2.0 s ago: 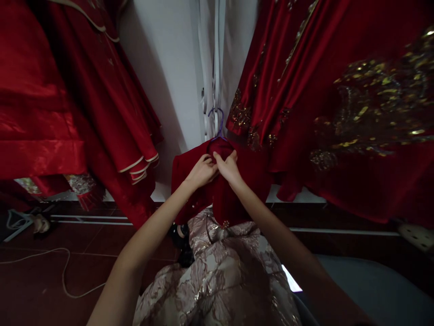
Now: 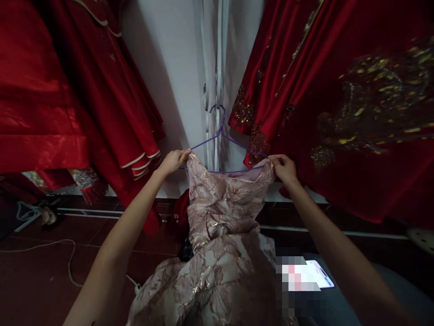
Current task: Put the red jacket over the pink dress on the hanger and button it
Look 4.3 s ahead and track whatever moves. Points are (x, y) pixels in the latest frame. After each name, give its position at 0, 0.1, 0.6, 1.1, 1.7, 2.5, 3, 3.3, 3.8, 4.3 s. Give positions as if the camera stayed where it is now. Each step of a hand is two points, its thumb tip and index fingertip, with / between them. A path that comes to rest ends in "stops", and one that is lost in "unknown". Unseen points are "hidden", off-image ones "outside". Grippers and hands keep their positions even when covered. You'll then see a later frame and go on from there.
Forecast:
red jacket: (180, 213) (180, 213) (180, 213) (180, 213) (180, 213) (180, 213) (180, 213) (180, 213) (171, 202) (170, 186)
left hand: (189, 154)/(187, 161) (183, 158)/(182, 165) (212, 181)/(212, 179) (222, 192)/(222, 188) (214, 177)/(215, 176) (173, 174)/(174, 176) (181, 162)/(183, 161) (177, 163)/(180, 165) (172, 187)/(172, 194) (181, 146)/(178, 145)
right hand: (272, 157)/(269, 158) (274, 162)/(272, 164) (260, 172)/(258, 172) (287, 163)/(286, 162) (263, 150)/(259, 150) (263, 147)/(260, 148) (261, 149)/(260, 150) (259, 150)/(259, 152) (258, 150)/(258, 153) (262, 151)/(262, 154)

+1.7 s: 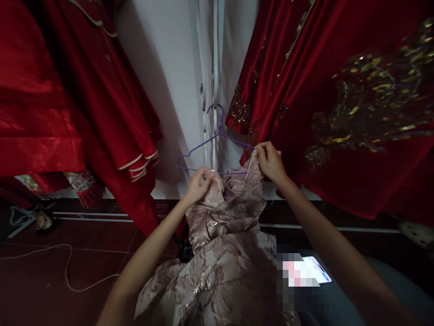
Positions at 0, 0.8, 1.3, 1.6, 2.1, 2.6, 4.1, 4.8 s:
red jacket: (182, 226) (182, 226) (182, 226) (182, 226) (170, 203) (164, 188) (177, 183) (213, 166)
left hand: (212, 177)/(214, 176) (171, 175)/(173, 177) (179, 162)/(181, 162) (175, 164)/(178, 165) (171, 188)/(170, 195) (179, 146)/(175, 146) unknown
right hand: (260, 149)/(257, 149) (260, 146)/(258, 147) (258, 148)/(257, 150) (257, 149)/(256, 151) (255, 150)/(255, 153) (259, 150)/(259, 153) (203, 168)/(201, 171) (270, 151)/(270, 145)

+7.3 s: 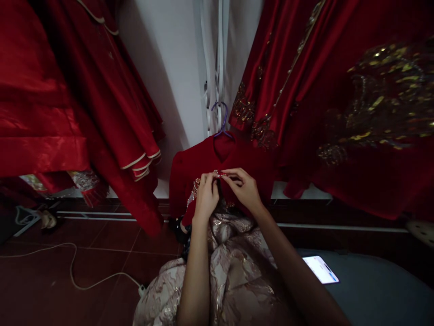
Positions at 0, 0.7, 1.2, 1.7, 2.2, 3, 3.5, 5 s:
left hand: (216, 183)/(220, 178) (221, 185)/(222, 183) (221, 184)/(223, 183) (218, 181)/(215, 180) (215, 185)/(218, 180) (205, 181)/(205, 177) (210, 188)/(210, 187) (201, 189)/(196, 183)
right hand: (226, 178)/(223, 173) (226, 181)/(221, 172) (223, 182)/(220, 172) (223, 183)/(227, 173) (232, 196)/(231, 194) (226, 222)/(220, 210) (224, 204)/(224, 205) (222, 190)/(228, 185)

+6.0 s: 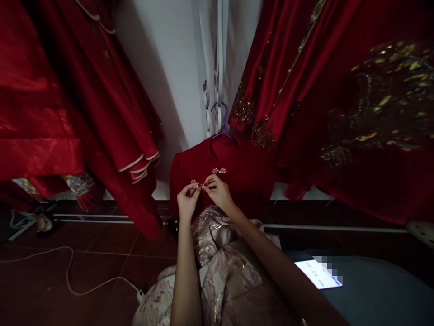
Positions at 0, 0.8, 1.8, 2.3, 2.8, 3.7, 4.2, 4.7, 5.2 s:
left hand: (199, 190)/(197, 184) (197, 194)/(197, 189) (196, 200)/(187, 185) (193, 205)/(190, 198) (211, 215)/(207, 205) (213, 212)/(211, 209) (212, 209)/(211, 209) (210, 210)/(211, 211) (206, 211)/(206, 213)
right hand: (203, 187)/(206, 184) (212, 194)/(208, 191) (216, 213)/(217, 206) (216, 211)/(218, 209) (221, 200)/(222, 199) (217, 202)/(218, 200) (215, 203)/(216, 200) (215, 206)/(214, 202) (213, 208)/(211, 205)

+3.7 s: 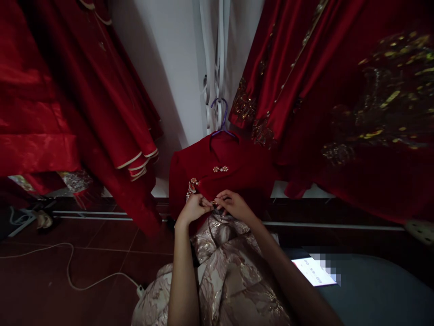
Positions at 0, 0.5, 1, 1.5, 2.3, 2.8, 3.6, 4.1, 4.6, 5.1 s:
left hand: (212, 210)/(211, 207) (211, 207)/(211, 207) (209, 208)/(210, 209) (205, 209)/(205, 211) (213, 213)/(207, 210) (213, 209)/(205, 206) (199, 187)/(201, 187) (198, 186)/(199, 185) (222, 175)/(221, 168) (224, 170)/(223, 169)
right hand: (216, 200)/(217, 198) (214, 201)/(216, 198) (214, 204)/(213, 200) (212, 206)/(210, 203) (215, 209)/(215, 206) (211, 208)/(213, 204) (220, 212)/(217, 210) (218, 216)/(215, 214) (223, 217)/(220, 215) (227, 209)/(223, 206)

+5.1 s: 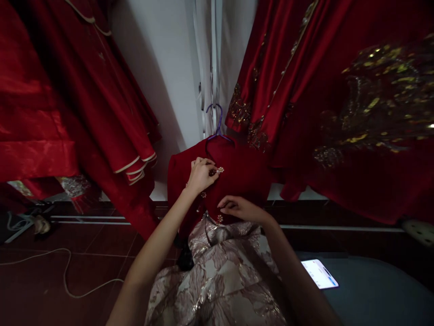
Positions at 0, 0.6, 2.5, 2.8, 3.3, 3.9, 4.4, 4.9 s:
red jacket: (220, 179) (220, 182) hidden (184, 203) stops
pink brocade dress: (218, 272) (218, 272) (223, 247) (225, 250) (223, 247) (226, 250) stops
right hand: (222, 212)/(219, 209) (226, 179)/(223, 173) (260, 156)/(257, 154) (259, 155)/(257, 154) (272, 160)/(271, 159) (278, 167)/(275, 165) (287, 163)/(285, 160) (261, 155)/(260, 151)

